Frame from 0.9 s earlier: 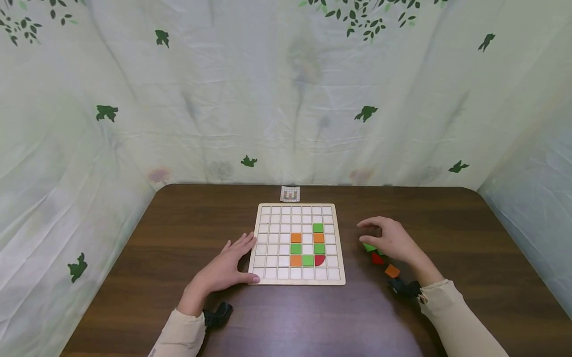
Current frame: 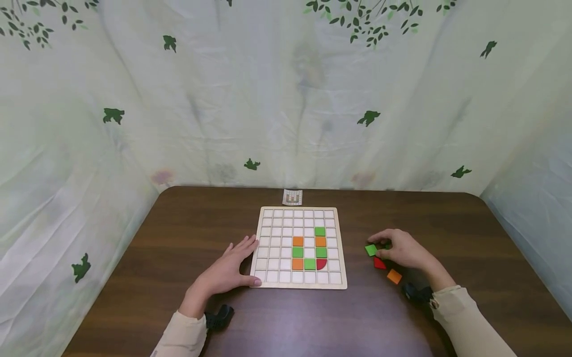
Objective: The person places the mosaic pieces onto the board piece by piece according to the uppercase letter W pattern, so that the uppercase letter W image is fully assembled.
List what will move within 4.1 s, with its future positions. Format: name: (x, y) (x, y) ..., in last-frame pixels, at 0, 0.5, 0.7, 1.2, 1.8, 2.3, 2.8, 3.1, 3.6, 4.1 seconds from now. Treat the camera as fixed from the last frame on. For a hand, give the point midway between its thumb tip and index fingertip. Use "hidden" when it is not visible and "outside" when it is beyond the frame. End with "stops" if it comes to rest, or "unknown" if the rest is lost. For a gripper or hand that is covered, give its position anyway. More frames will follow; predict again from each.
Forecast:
green square tile: (371, 250) (369, 249) (369, 249) (366, 245) (352, 245) (340, 247) (326, 250) (318, 251) (306, 252) (298, 253)
right hand: (364, 248) (364, 249) (363, 249) (360, 246) (345, 246) (333, 248) (320, 251) (312, 253) (299, 254) (292, 254)

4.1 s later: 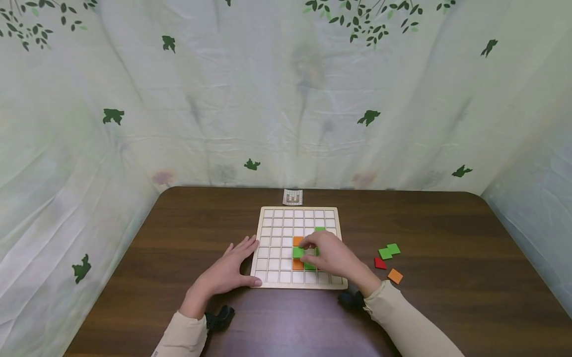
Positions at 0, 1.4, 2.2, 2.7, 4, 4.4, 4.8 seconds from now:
green square tile: (299, 253) (286, 262) stops
right hand: (292, 255) (280, 264) (279, 264) (292, 257) (364, 259) (369, 264) (368, 266)

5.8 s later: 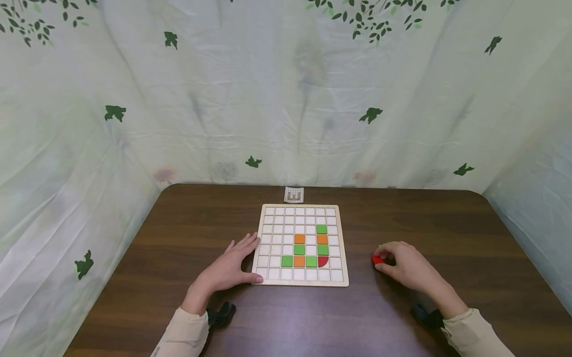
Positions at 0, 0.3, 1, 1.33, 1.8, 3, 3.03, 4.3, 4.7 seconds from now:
red quarter-circle tile: (377, 260) (372, 257) (348, 255) (335, 255) (316, 255) (283, 258) (282, 258) (276, 259) (275, 260)
right hand: (366, 262) (360, 259) (337, 258) (324, 257) (306, 258) (273, 259) (272, 259) (269, 255) (267, 260)

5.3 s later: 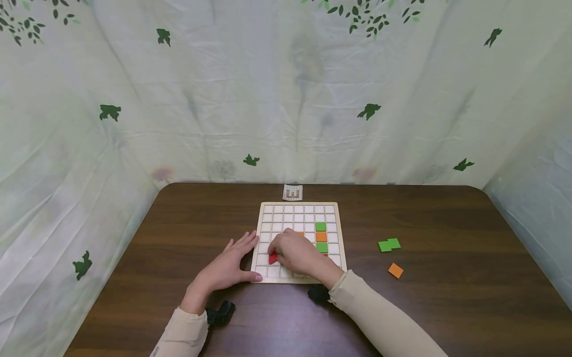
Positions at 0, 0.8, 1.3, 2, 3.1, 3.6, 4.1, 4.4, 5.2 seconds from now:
right hand: (264, 256) (261, 258) (263, 257) (265, 258) (269, 258) (294, 241) (334, 238) (356, 236) (381, 237)

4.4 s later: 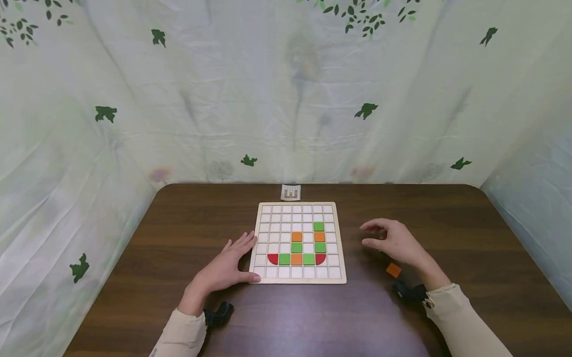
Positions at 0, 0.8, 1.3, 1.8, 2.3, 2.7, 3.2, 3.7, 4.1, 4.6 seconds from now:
green square tile: (392, 242) (392, 242) (392, 242) (391, 243) (392, 239) (381, 233) (354, 231) (328, 235) (307, 239) (291, 242)
right hand: (353, 236) (379, 237) (382, 243) (384, 244) (384, 240) (374, 234) (348, 233) (321, 236) (300, 241) (283, 244)

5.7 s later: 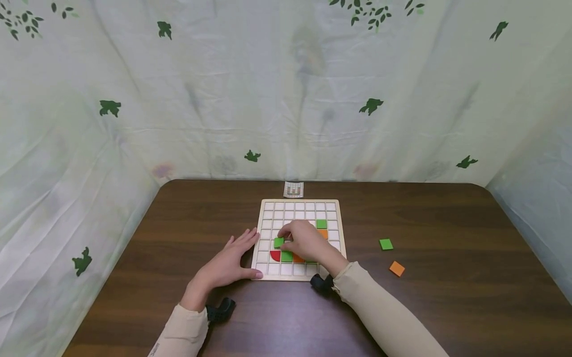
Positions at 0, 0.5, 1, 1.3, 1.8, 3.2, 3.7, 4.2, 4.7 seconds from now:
right hand: (270, 242) (267, 243) (267, 243) (268, 243) (285, 233) (367, 248) (388, 256) (391, 265) (388, 270)

